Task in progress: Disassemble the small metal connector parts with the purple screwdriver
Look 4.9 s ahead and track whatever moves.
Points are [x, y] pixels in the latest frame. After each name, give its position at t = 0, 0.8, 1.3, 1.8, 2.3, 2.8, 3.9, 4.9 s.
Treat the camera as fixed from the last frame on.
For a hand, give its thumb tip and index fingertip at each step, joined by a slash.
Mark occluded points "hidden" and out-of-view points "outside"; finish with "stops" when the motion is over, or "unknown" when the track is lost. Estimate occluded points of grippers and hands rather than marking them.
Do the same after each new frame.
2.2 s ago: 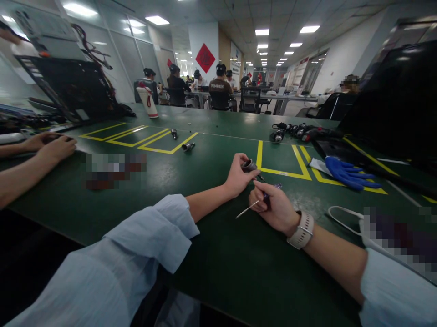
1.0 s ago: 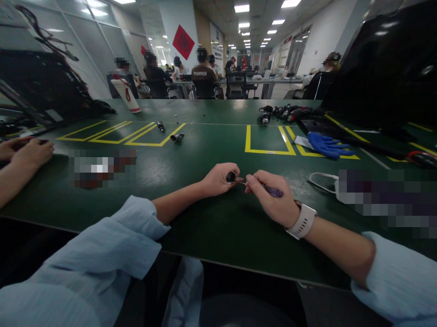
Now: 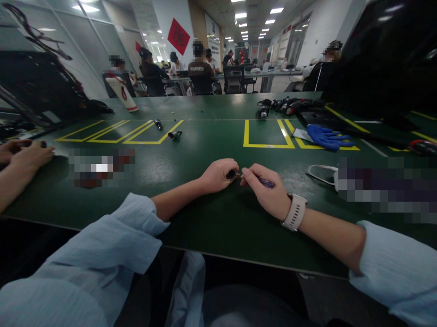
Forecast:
purple screwdriver: [259, 180] [263, 177] [262, 173] [254, 187] [262, 174] [262, 178] [262, 172] [263, 168]
metal cylindrical connector: [231, 174] [228, 171] [228, 171] [232, 173] [231, 171] [231, 173] [230, 170] [221, 158]
left hand: [239, 175]/[235, 177] [241, 175]/[234, 176] [241, 175]/[233, 176] [238, 176]/[236, 175] [239, 176]/[235, 174] [240, 177]/[235, 174] [240, 174]/[235, 173] [233, 162]/[224, 156]
right hand: [244, 169]/[244, 184] [247, 167]/[246, 181] [249, 161]/[247, 172] [239, 177]/[244, 190] [248, 163]/[246, 175] [247, 168]/[246, 182] [251, 158]/[250, 169] [259, 154]/[255, 164]

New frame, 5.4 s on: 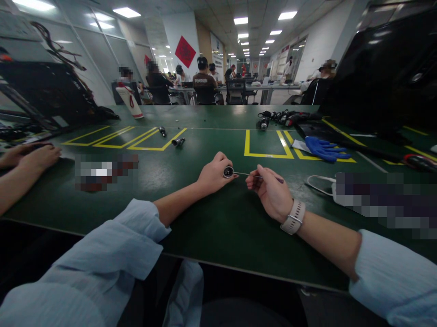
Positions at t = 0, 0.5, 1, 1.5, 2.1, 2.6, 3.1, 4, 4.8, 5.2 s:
purple screwdriver: [262, 177] [260, 181] [260, 200] [247, 166] [248, 184] [245, 187] [244, 188] [211, 181] [213, 173] [220, 175]
metal cylindrical connector: [228, 171] [229, 172] [227, 169] [225, 163] [187, 145] [181, 140] [180, 139] [185, 139] stops
left hand: [237, 176]/[231, 170] [233, 178]/[234, 171] [229, 177]/[234, 165] [237, 176]/[238, 162] [193, 150]/[192, 144] [187, 146]/[185, 139] [184, 142]/[180, 137] unknown
right hand: [257, 164]/[254, 174] [246, 182]/[247, 186] [262, 203]/[254, 206] [240, 167]/[237, 168] [242, 186]/[239, 188] [241, 189]/[236, 191] [240, 191]/[235, 193] [196, 185]/[204, 182] [203, 177]/[203, 180] [208, 175]/[210, 181]

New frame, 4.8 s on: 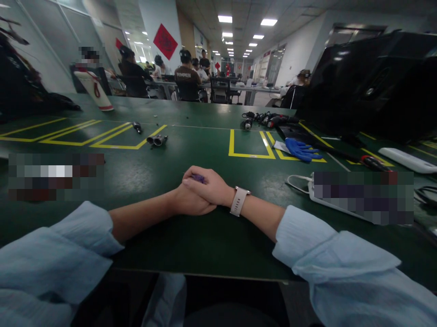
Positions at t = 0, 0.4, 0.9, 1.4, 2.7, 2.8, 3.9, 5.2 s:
purple screwdriver: [196, 177] [203, 179] [232, 183] [223, 193] [231, 181] [231, 181] [234, 177] [238, 186]
metal cylindrical connector: [160, 141] [160, 141] [160, 141] [171, 138] [222, 198] [223, 198] [220, 165] [214, 167]
left hand: [214, 201]/[215, 196] [216, 205]/[214, 203] [175, 139]/[167, 132] [170, 143]/[165, 141] [215, 187]/[226, 173] [214, 187]/[226, 175] [214, 186]/[226, 185] [211, 183]/[213, 168]
right hand: [184, 181]/[185, 185] [190, 179]/[192, 186] [220, 182]/[218, 187] [213, 194]/[210, 198] [224, 188]/[222, 184] [225, 188]/[223, 184] [229, 184]/[224, 181] [233, 192]/[225, 185]

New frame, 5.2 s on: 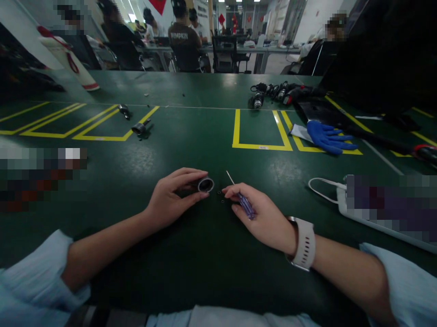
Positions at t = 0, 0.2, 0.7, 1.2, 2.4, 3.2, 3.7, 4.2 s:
purple screwdriver: [243, 199] [242, 196] [263, 183] [239, 188] [237, 183] [236, 183] [238, 184] [243, 179]
metal cylindrical connector: [206, 185] [204, 181] [206, 172] [214, 187] [219, 180] [218, 180] [219, 181] [225, 175]
left hand: [207, 195]/[209, 173] [206, 192]/[209, 171] [211, 184]/[210, 162] [215, 200]/[225, 184] [141, 128]/[141, 126] [130, 134]/[133, 135] [139, 144]/[142, 141] [195, 208]/[206, 198]
right hand: [235, 207]/[225, 199] [234, 202]/[224, 196] [246, 176]/[237, 184] [222, 196]/[221, 182] [218, 188]/[219, 178] [217, 189]/[218, 180] [216, 191]/[218, 181] [222, 184]/[224, 173]

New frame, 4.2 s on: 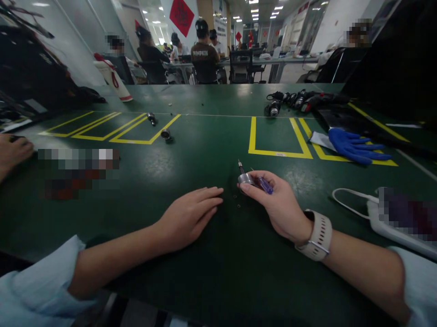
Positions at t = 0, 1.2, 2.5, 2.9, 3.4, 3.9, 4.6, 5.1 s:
purple screwdriver: [263, 183] [274, 175] [271, 190] [264, 196] [261, 202] [261, 203] [264, 190] [274, 186]
metal cylindrical connector: [244, 178] [232, 170] [226, 171] stops
left hand: [213, 208]/[223, 200] [230, 175]/[230, 160] [229, 178]/[228, 162] [230, 181]/[230, 166] [229, 180]/[227, 171] [228, 179]/[227, 172] [226, 177]/[227, 168] [228, 177]/[229, 165]
right hand: [241, 186]/[243, 176] [260, 170]/[249, 169] [255, 184]/[245, 187] [248, 193]/[238, 192] [244, 199]/[236, 198] [244, 198]/[237, 201] [247, 184]/[248, 202] [260, 180]/[251, 189]

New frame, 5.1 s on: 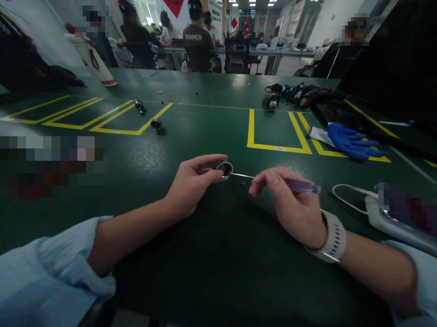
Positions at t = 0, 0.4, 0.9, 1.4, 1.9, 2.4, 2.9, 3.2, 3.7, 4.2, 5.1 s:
purple screwdriver: [281, 183] [266, 195] [264, 205] [262, 209] [261, 208] [275, 172] [274, 171] [281, 174] [266, 191] [265, 201] [241, 189]
metal cylindrical connector: [224, 169] [225, 171] [223, 173] [225, 172] [225, 173] [223, 169] [224, 169] [225, 170] [227, 173] [225, 173] [216, 138]
left hand: [227, 172]/[228, 159] [232, 172]/[230, 161] [229, 170]/[229, 162] [230, 172]/[230, 163] [230, 172]/[231, 164] [226, 168]/[228, 159] [227, 171]/[227, 159] [228, 172]/[228, 160] [230, 173]/[233, 162] [227, 172]/[234, 162] [222, 140]/[224, 131]
right hand: [266, 176]/[255, 186] [249, 192]/[238, 192] [245, 200]/[236, 199] [243, 202]/[235, 203] [245, 201]/[239, 202] [262, 162]/[259, 182] [259, 160]/[257, 181] [268, 165]/[258, 179] [247, 189]/[238, 191] [247, 196]/[237, 200] [234, 191]/[225, 189]

